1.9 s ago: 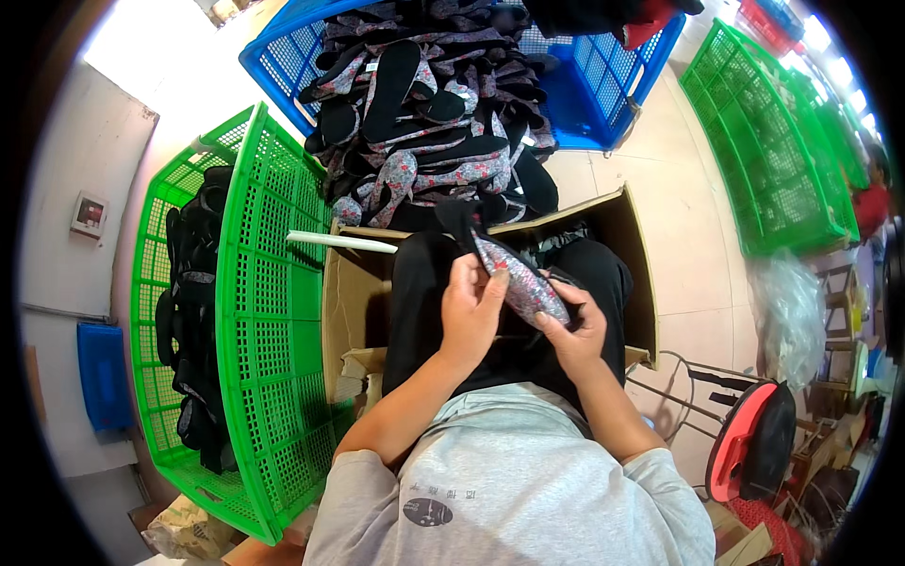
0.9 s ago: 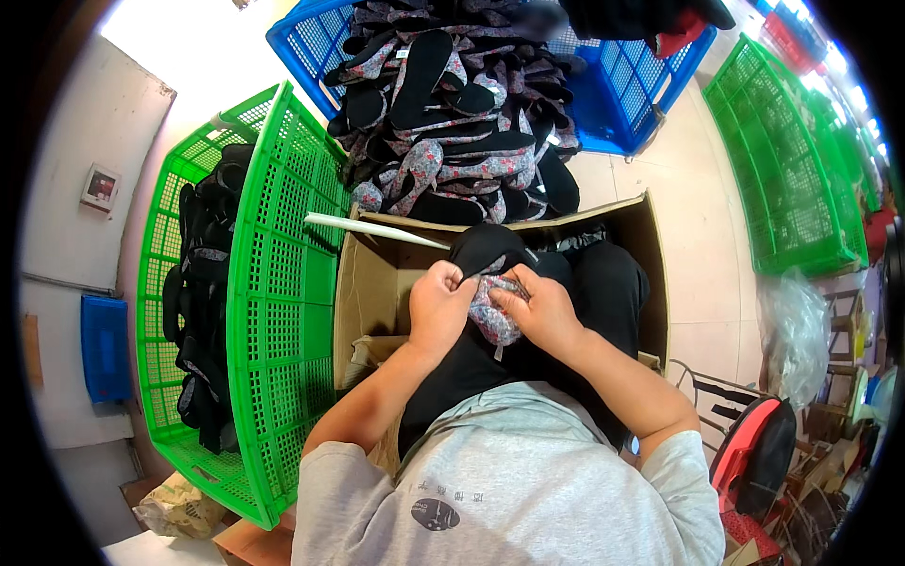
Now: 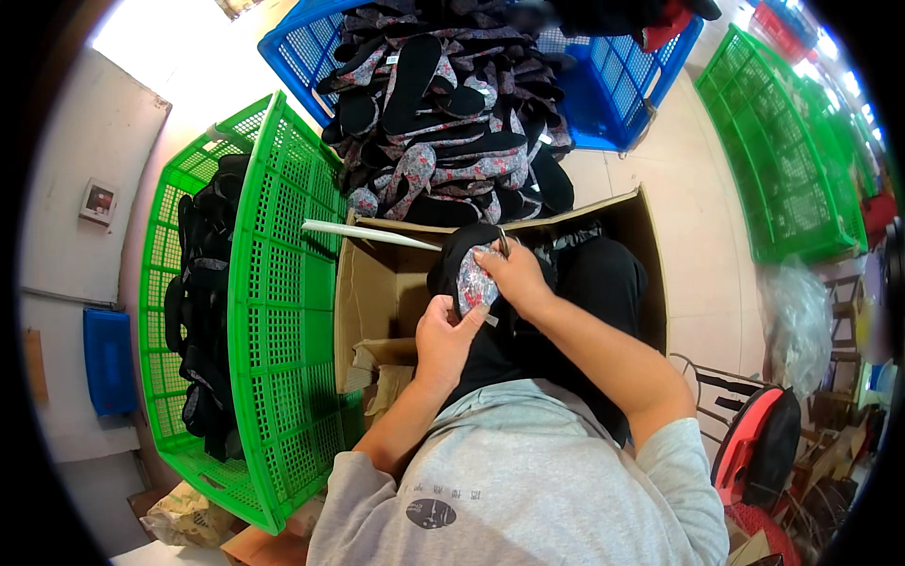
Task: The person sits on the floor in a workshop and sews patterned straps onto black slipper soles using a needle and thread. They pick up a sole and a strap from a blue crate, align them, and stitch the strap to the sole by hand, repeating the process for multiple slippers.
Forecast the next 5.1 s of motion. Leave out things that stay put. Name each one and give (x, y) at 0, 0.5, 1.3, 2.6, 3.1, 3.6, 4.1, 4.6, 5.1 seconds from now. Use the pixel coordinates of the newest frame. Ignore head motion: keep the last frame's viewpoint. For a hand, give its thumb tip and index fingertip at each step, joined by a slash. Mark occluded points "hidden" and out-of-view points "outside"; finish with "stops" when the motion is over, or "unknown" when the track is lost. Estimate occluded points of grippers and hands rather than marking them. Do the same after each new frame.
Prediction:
black slipper with floral lining: (474, 277) (473, 276) (462, 275) (473, 250) (464, 263) (454, 285) (461, 327) (473, 334) (485, 337)
small black scissors: (503, 246) (503, 265) hidden hidden hidden hidden (513, 328) (513, 321) (511, 313)
left hand: (480, 308)/(464, 309) (466, 307)/(459, 301) (467, 304)/(460, 278) (439, 248)/(434, 242) (426, 266)/(428, 263) (392, 258)/(378, 234) (405, 276)/(423, 245) (438, 273)/(440, 263) (457, 278)/(455, 262)
right hand: (478, 253)/(486, 260) (487, 263)/(493, 267) (509, 281)/(504, 266) (503, 292)/(490, 270) (497, 302)/(485, 282) (516, 321)/(496, 297) (511, 342)/(501, 324) (502, 329)/(503, 314) (499, 322)/(500, 300)

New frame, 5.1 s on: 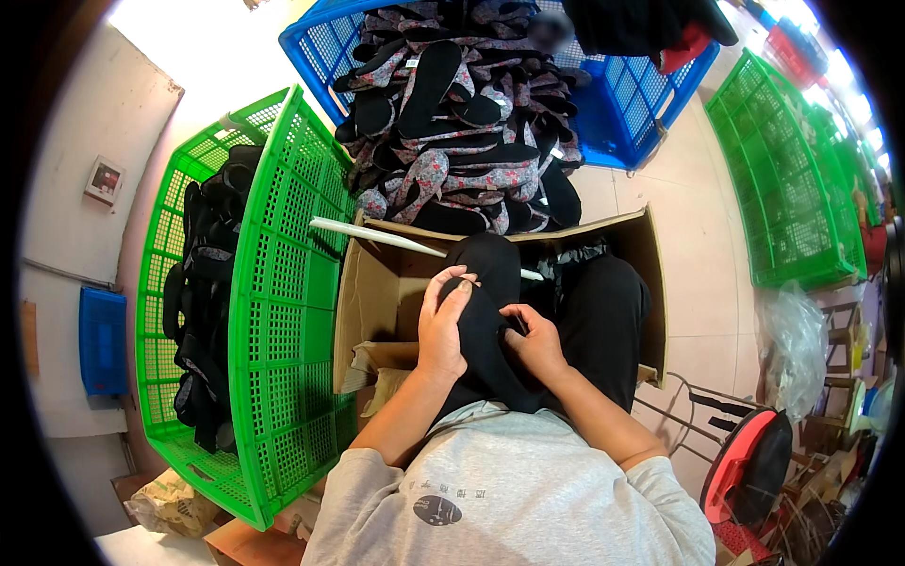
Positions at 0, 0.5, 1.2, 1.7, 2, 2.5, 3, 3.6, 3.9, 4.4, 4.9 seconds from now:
black slipper with floral lining: (488, 347) (492, 340) (477, 309) (474, 317) (470, 321) (480, 356) (486, 411) (440, 312) (459, 307) (469, 339) (487, 285)
small black scissors: (515, 324) (525, 324) (528, 314) (524, 322) hidden hidden hidden (526, 333) (528, 318) (529, 294) hidden
left hand: (466, 287)/(464, 271) (489, 310)/(468, 266) (475, 277)/(423, 252) (458, 285)/(419, 254) (407, 278)/(393, 266) (465, 366)/(482, 351) (517, 427)/(514, 406) (393, 274)/(411, 263) (434, 285)/(441, 294) (504, 327)/(518, 311) (442, 245)/(477, 226)
right hand: (502, 332)/(504, 311) (513, 330)/(514, 319) (514, 321)/(512, 305) (507, 326)/(506, 316) (526, 308)/(517, 295) (502, 339)/(489, 336) (508, 383)/(499, 382) (512, 371)/(498, 321) (511, 338)/(508, 299) (543, 299)/(517, 306) (499, 336)/(489, 304)

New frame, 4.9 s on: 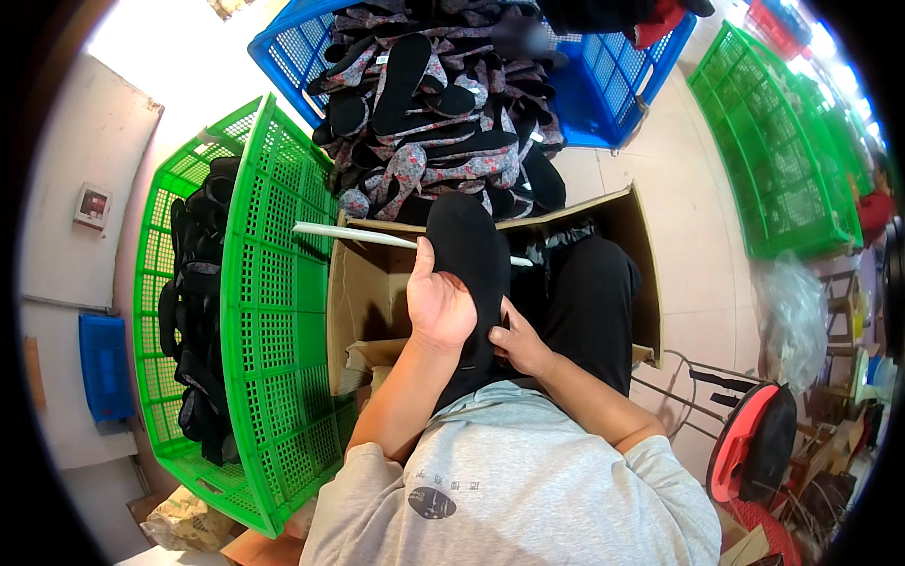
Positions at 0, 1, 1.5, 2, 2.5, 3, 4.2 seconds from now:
black slipper with floral lining: (470, 276) (495, 277) (496, 273) (499, 262) (517, 269) (474, 323) hidden
left hand: (421, 239)/(454, 217) (512, 351)/(517, 322) (536, 328)/(542, 305) (562, 317)/(572, 295) (510, 279)/(510, 256) (421, 279)/(424, 270) (409, 236)/(401, 228)
right hand: (486, 327)/(474, 295) (527, 265)/(492, 272) (530, 273)/(499, 275) (530, 274)/(513, 273) (538, 270)/(512, 261) (517, 308)/(486, 336) (489, 340)/(469, 336)

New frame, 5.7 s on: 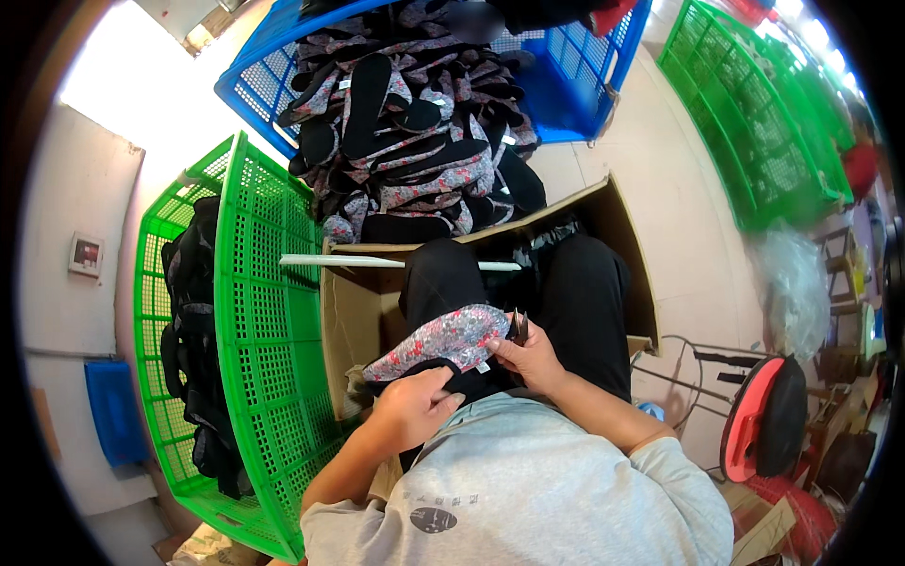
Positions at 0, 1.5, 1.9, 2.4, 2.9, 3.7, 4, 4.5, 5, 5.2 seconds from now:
black slipper with floral lining: (438, 348) (441, 356) (453, 354) (443, 362) (444, 362) (445, 365) stops
small black scissors: (518, 333) (529, 340) (531, 340) (542, 332) (514, 335) (529, 348) stops
left hand: (450, 394)/(455, 377) (410, 286)/(406, 281) (464, 326)/(468, 326) (483, 317)/(481, 313) (491, 320)/(489, 314) (483, 309)/(481, 308) (509, 265)/(504, 255) (545, 260)/(542, 252) (552, 235)/(553, 227) (558, 221)/(562, 214)
right hand: (490, 341)/(487, 324) (502, 353)/(502, 339) (506, 356)/(502, 336) (542, 322)/(525, 310) (515, 347)/(507, 335) (517, 380)/(506, 349) (518, 381)/(505, 352) stops

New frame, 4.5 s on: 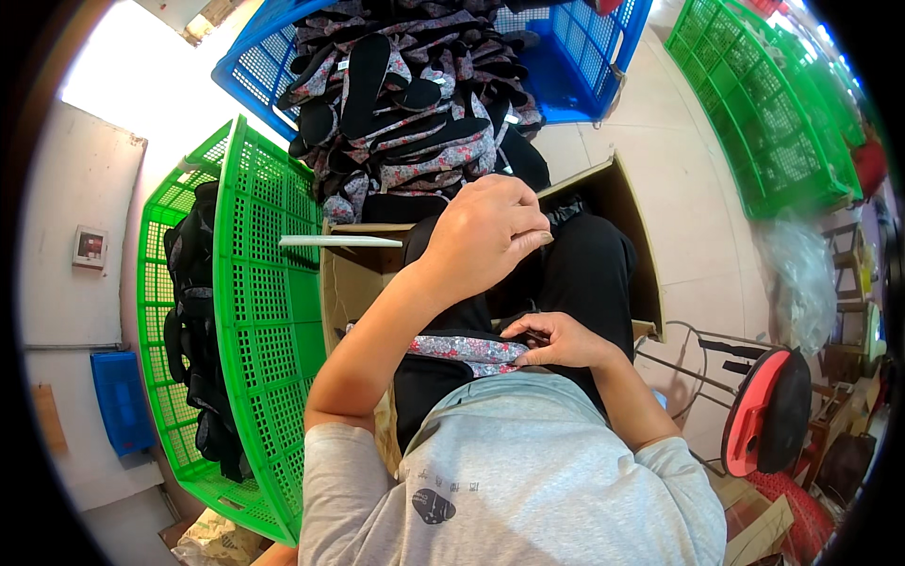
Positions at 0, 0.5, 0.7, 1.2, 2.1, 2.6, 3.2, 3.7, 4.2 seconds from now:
black slipper with floral lining: (444, 352) (443, 350) (442, 350) (441, 349) (437, 350) (445, 355) (434, 366) stops
left hand: (543, 238)/(540, 229) (551, 211)/(551, 203) (557, 197)/(561, 190) (532, 242)/(536, 237) (451, 185)/(456, 172) (445, 204)/(452, 195) (524, 262)/(512, 259) (572, 255)/(569, 239) (534, 227)/(530, 223)

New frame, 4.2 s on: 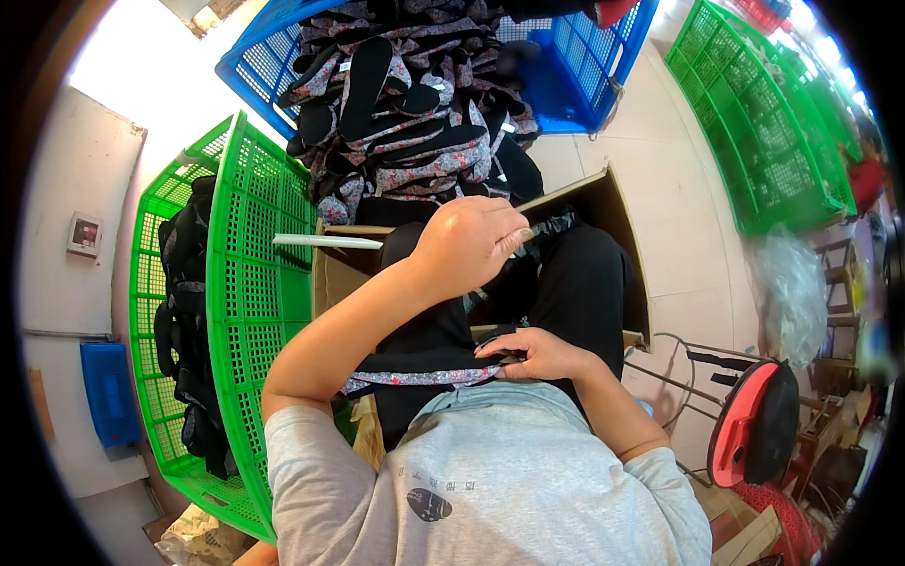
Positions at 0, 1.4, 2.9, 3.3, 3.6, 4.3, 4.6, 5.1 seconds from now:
black slipper with floral lining: (421, 375) (431, 350) (430, 351) (439, 342) (445, 335) (434, 357) (436, 357) (439, 350)
small black scissors: (506, 355) (523, 341) (509, 345) (516, 341) (505, 334) (518, 301) (521, 299) (516, 306)
left hand: (525, 235)/(521, 230) (452, 320)/(449, 318) (508, 275)/(511, 261) (401, 324)/(380, 310) (415, 309)/(384, 283) (449, 330)/(472, 301) (453, 328)/(467, 303) (450, 328)/(454, 316)
right hand: (499, 377)/(481, 355) (510, 364)/(497, 340) (496, 375)/(481, 341) (502, 364)/(491, 339) (492, 358)/(481, 337) (498, 302)/(500, 306) (498, 301)/(507, 302) (520, 296)/(512, 303)

